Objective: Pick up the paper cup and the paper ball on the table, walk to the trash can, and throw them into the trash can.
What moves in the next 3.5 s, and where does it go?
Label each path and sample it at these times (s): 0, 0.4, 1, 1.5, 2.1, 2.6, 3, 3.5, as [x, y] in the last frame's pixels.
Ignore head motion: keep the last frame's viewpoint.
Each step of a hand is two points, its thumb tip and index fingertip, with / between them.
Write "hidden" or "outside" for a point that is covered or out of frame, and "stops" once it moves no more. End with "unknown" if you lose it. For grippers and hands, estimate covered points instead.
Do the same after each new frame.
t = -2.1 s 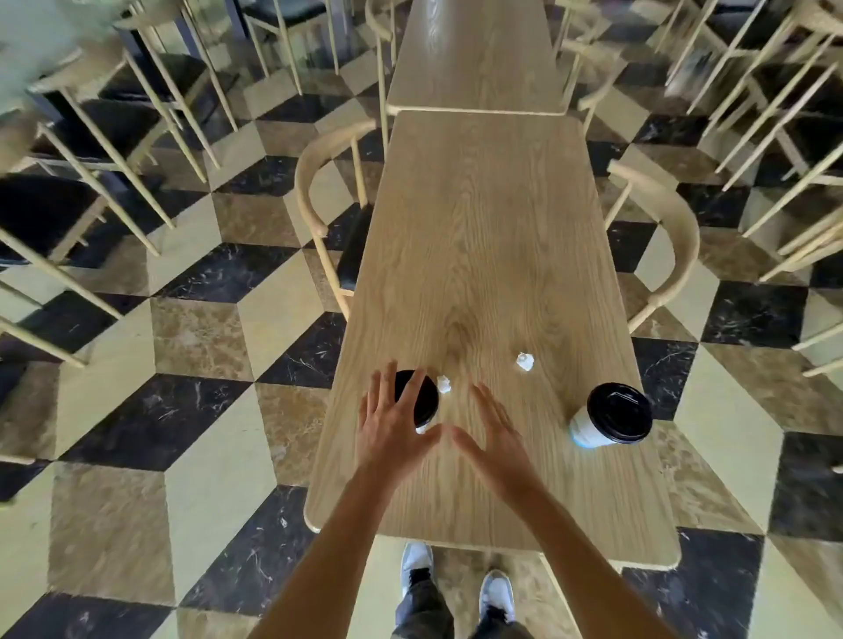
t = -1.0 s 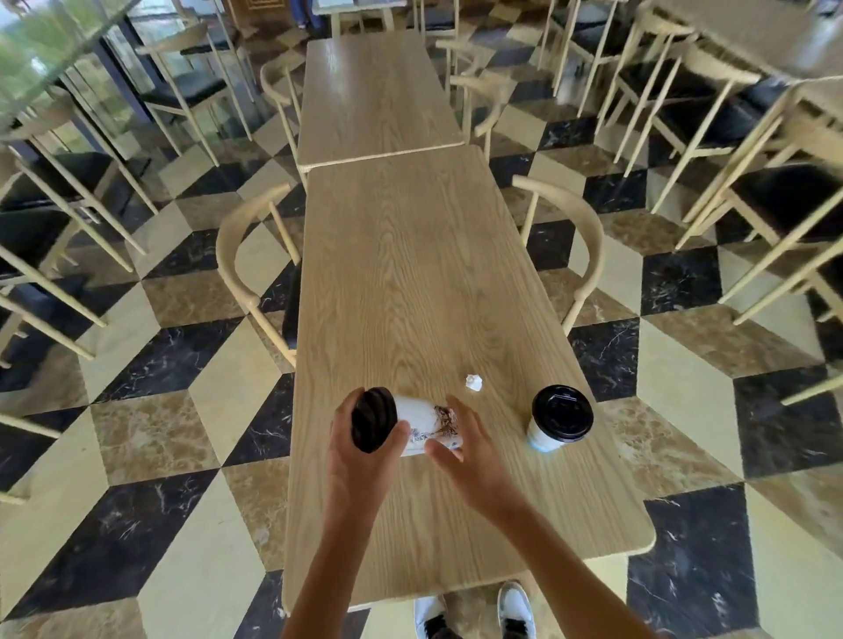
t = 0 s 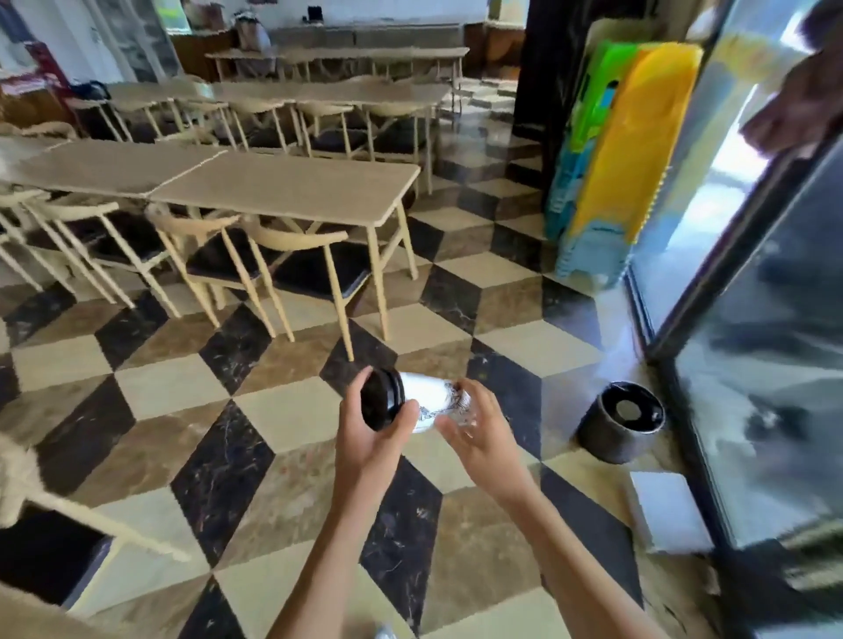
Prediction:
white paper cup with black lid: [416, 401] [605, 338] [693, 313] [675, 344] [627, 403] [626, 420] stops
left hand: [413, 403]/[376, 368] [610, 326]/[585, 301] [710, 285]/[684, 277] [690, 317]/[675, 308] [636, 381]/[627, 377] [635, 401]/[623, 392] [635, 390]/[625, 382] [666, 286]/[654, 276]
right hand: [437, 413]/[457, 377] [623, 351]/[643, 334] [709, 320]/[726, 312] [695, 343]/[701, 344] [642, 400]/[649, 400] [642, 414]/[647, 415] [651, 404]/[657, 404] [692, 305]/[699, 301]

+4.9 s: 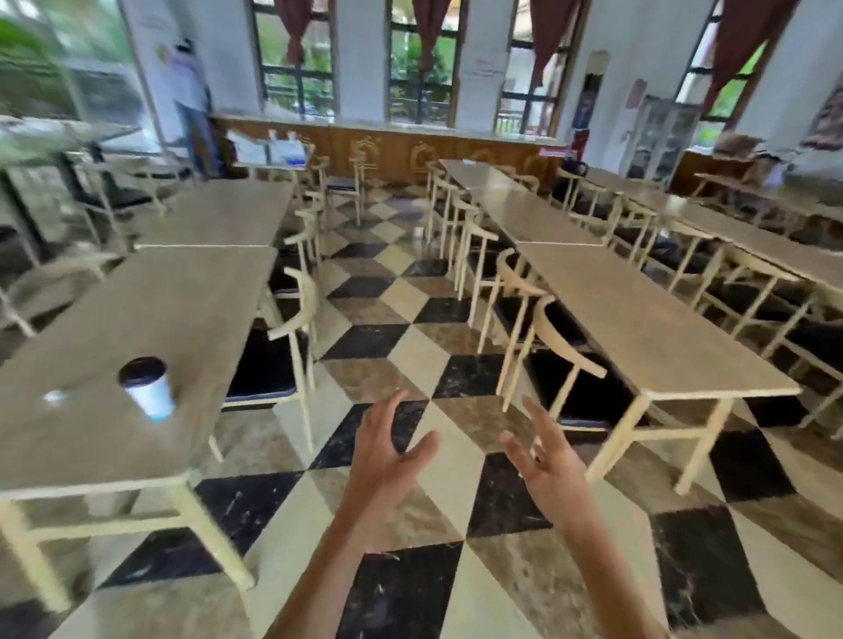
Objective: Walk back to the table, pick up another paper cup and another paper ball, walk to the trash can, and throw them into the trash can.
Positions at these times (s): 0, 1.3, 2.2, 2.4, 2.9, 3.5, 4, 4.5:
white paper cup with black lid: [149, 389] [149, 389] [127, 372] [149, 347] [278, 362] outside outside outside
left hand: [435, 433]/[411, 388] [118, 377]/[88, 361] [121, 344]/[103, 334] [140, 328]/[127, 306] [247, 339]/[263, 319] outside outside outside
right hand: [502, 433]/[521, 397] [137, 357]/[156, 345] [139, 352]/[158, 347] [153, 334]/[165, 326] [265, 355]/[292, 355] outside outside outside

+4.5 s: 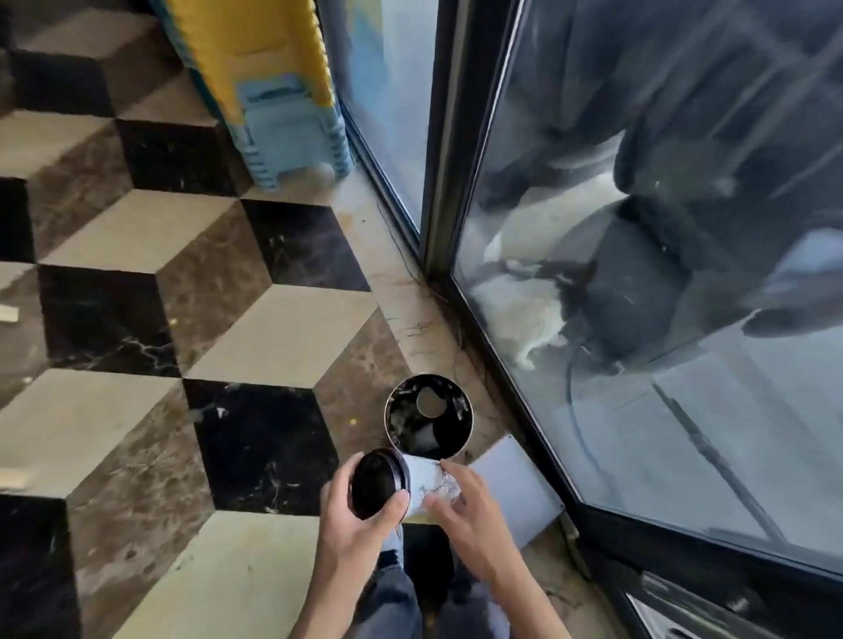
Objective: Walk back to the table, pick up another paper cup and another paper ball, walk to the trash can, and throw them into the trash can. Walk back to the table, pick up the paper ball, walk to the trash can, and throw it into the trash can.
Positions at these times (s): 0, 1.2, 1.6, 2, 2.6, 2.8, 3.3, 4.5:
white paper cup with black lid: [403, 486] [407, 425] [407, 425] [407, 425] hidden hidden hidden hidden
left hand: [409, 496]/[372, 453] [403, 425]/[379, 409] [393, 415]/[361, 393] [258, 449]/[152, 399] unknown
right hand: [423, 492]/[433, 461] [430, 429]/[430, 411] [432, 412]/[429, 389] [333, 389]/[326, 334] unknown

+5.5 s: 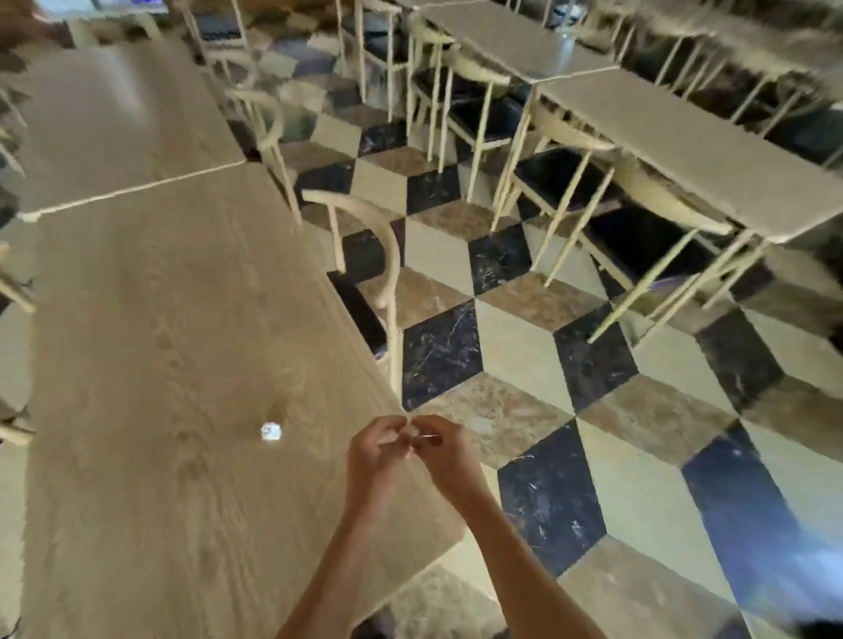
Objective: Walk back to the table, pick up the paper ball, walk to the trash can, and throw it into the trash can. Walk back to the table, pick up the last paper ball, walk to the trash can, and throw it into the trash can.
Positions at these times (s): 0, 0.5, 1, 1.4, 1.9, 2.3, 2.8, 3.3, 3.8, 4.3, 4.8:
small crumpled white paper ball: [410, 435] outside outside outside outside outside outside hidden hidden hidden hidden
left hand: [414, 431]/[413, 426] outside outside outside outside outside outside outside outside outside outside
right hand: [413, 442]/[404, 431] outside outside outside outside outside outside outside outside outside outside

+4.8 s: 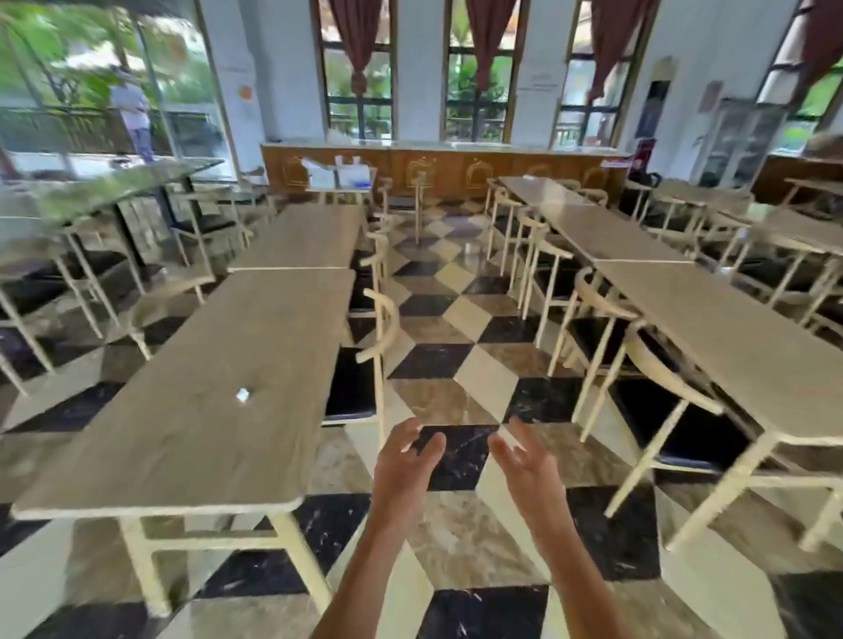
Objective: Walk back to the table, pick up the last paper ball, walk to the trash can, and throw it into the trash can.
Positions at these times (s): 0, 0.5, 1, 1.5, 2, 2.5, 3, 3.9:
small crumpled white paper ball: [242, 394] [242, 394] [242, 394] [242, 394] [239, 398] [300, 383] [462, 510] outside
left hand: [442, 433]/[428, 419] [240, 382]/[229, 383] [209, 343]/[198, 354] [224, 373]/[219, 378] [233, 393]/[237, 389] [296, 377]/[298, 378] [460, 500]/[463, 500] outside
right hand: [487, 435]/[504, 416] [280, 368]/[297, 358] [239, 341]/[254, 339] [237, 369]/[249, 372] [237, 391]/[230, 392] [297, 378]/[287, 375] [455, 511]/[442, 496] outside

